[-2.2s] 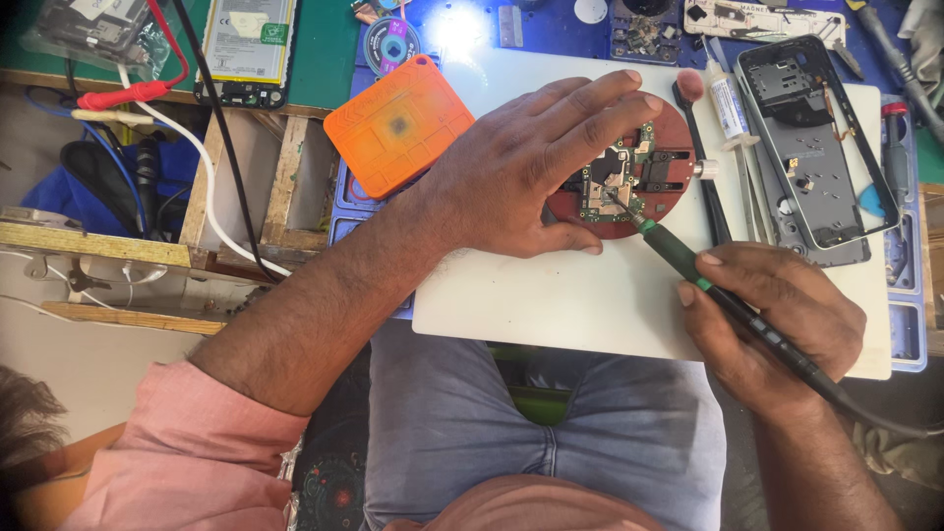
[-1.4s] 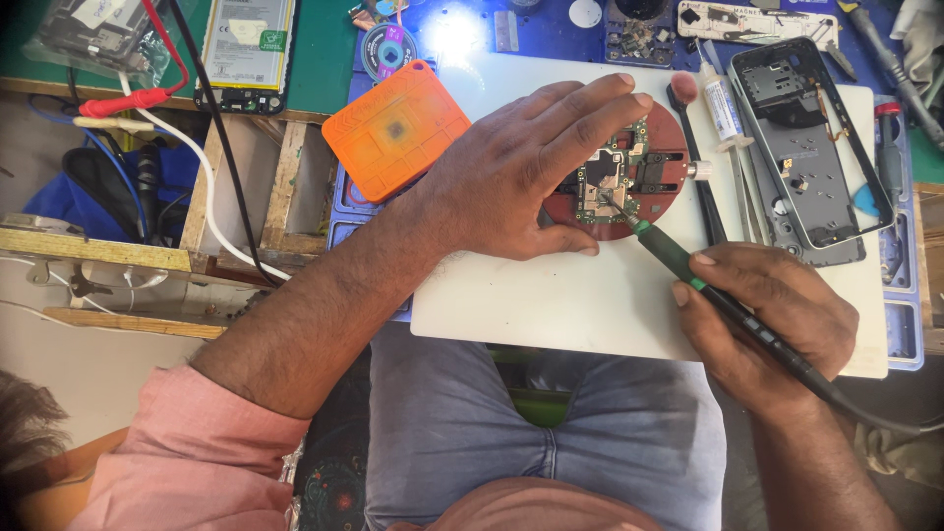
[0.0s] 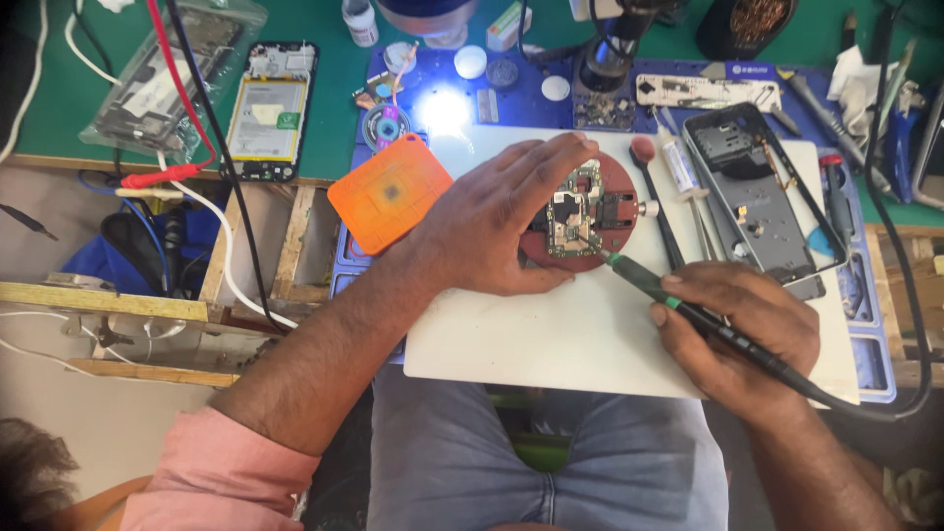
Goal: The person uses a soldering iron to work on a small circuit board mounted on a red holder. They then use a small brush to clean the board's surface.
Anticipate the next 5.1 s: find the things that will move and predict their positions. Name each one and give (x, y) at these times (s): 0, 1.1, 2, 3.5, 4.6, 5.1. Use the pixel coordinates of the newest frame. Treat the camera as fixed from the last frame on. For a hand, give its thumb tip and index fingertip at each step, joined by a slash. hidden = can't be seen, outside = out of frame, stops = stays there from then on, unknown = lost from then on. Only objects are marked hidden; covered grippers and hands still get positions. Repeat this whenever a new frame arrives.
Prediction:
left hand: (566, 275)/(585, 142) (569, 278)/(593, 156) stops

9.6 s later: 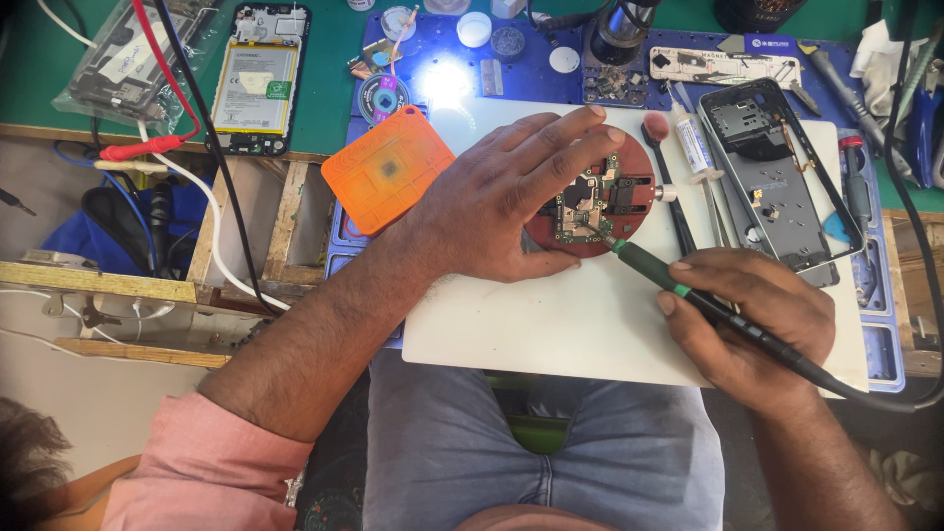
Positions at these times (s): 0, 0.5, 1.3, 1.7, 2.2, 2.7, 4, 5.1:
green and black soldering iron: (693, 298) (723, 287) (762, 277) (811, 225) (823, 233) (815, 232) stops
round red holder with circuit board: (593, 193) (580, 195) (578, 214) (575, 224) (588, 217) stops
left hand: (575, 264)/(613, 135) (564, 257)/(597, 113) (562, 276)/(593, 115) (602, 310)/(544, 147) (584, 300)/(580, 133) stops
right hand: (665, 296)/(684, 270) (697, 280)/(709, 259) (726, 274)/(739, 256) (834, 227)/(793, 239) (857, 225)/(800, 252) (846, 222)/(792, 244) (844, 206)/(774, 240) (841, 204)/(775, 245)

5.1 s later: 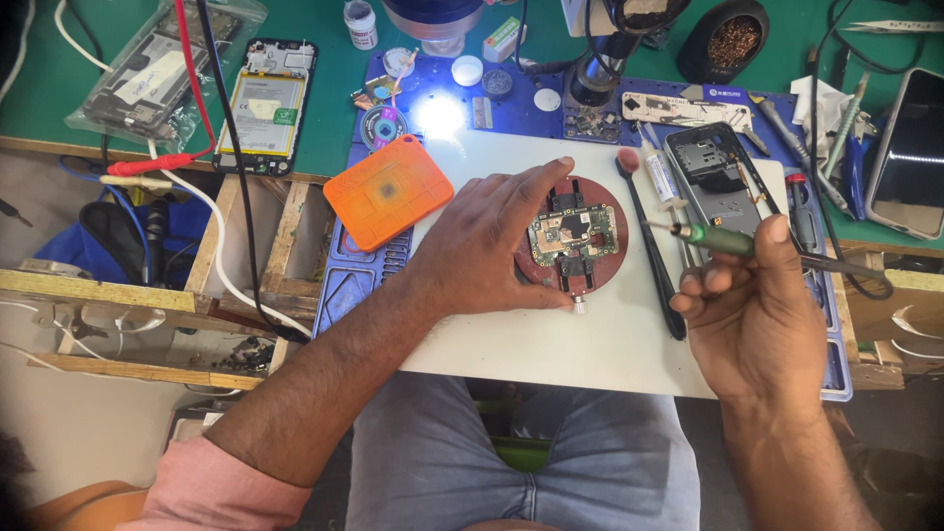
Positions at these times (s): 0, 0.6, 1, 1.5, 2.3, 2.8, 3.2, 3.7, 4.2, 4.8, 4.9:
green and black soldering iron: (760, 248) (699, 289) (684, 302) (685, 299) (684, 296) (684, 294) (683, 295) (683, 295) (682, 296) (697, 295) (701, 299)
left hand: (564, 310)/(567, 160) (567, 308)/(573, 165) stops
right hand: (785, 226)/(733, 261) (671, 288)/(685, 274) (653, 297)/(673, 283) (654, 297)/(669, 284) (655, 295)/(669, 282) (654, 294)/(667, 282) (654, 294)/(667, 282) (653, 295)/(667, 282) (654, 295)/(667, 282) (666, 292)/(681, 282) (667, 295)/(684, 283)

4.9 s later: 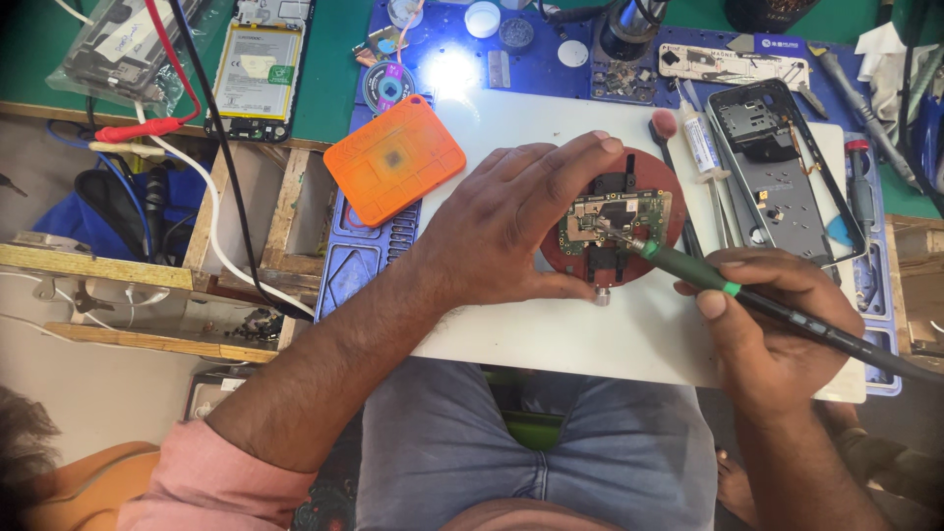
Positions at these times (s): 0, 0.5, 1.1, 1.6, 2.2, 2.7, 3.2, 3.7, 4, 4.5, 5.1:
green and black soldering iron: (746, 296) (748, 302) (726, 287) (722, 285) (723, 286) (723, 286) (721, 286) (721, 286) (721, 286) (733, 284) (736, 275)
round red holder with circuit board: (614, 220) (616, 221) (605, 215) (607, 216) (607, 215) (608, 216) (607, 217) (606, 217) (606, 217) (587, 216) (583, 220)
left hand: (589, 304)/(609, 146) (586, 307)/(614, 155) (591, 302)/(603, 141) (588, 304)/(604, 143) (591, 304)/(605, 144) (589, 304)/(605, 144) (589, 304)/(605, 142) (590, 305)/(605, 144) (590, 305)/(605, 142) (585, 299)/(587, 129) (582, 302)/(587, 142)
right hand: (706, 290)/(727, 276) (709, 293)/(731, 274) (691, 283)/(710, 271) (687, 284)/(709, 270) (688, 284)/(707, 270) (688, 285)/(706, 271) (686, 285)/(707, 271) (688, 284)/(706, 270) (688, 285)/(705, 272) (699, 282)/(717, 270) (699, 271)/(716, 261)

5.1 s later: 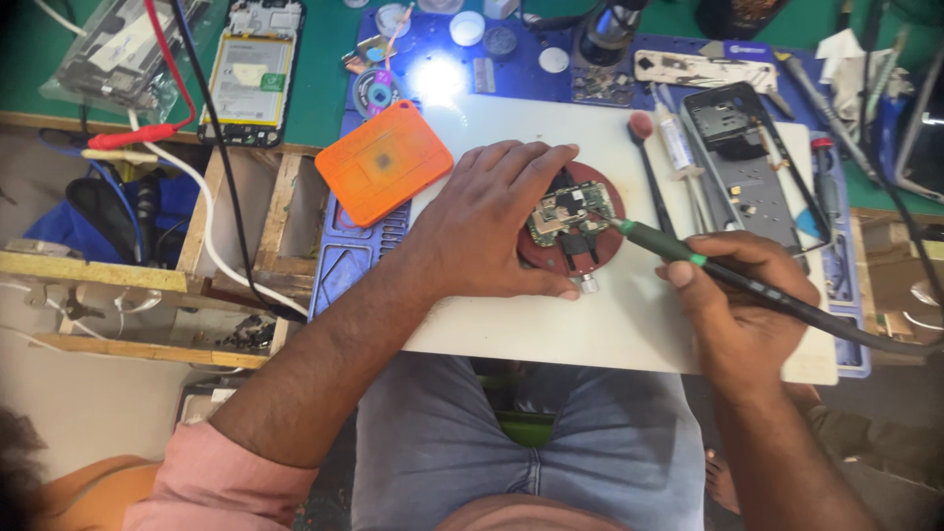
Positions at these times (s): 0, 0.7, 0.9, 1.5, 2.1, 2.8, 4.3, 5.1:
green and black soldering iron: (712, 268) (705, 271) (721, 272) (733, 295) (712, 285) (703, 288) stops
round red holder with circuit board: (568, 218) (570, 227) (584, 218) (594, 172) stops
left hand: (569, 297)/(570, 145) (535, 286)/(599, 150) (569, 278)/(606, 136) (600, 244)/(579, 103) (599, 247)/(573, 108) stops
right hand: (678, 266)/(694, 256) (670, 272)/(685, 242) (679, 273)/(700, 244) (690, 279)/(725, 267) (673, 272)/(700, 261) (662, 277)/(690, 257) stops

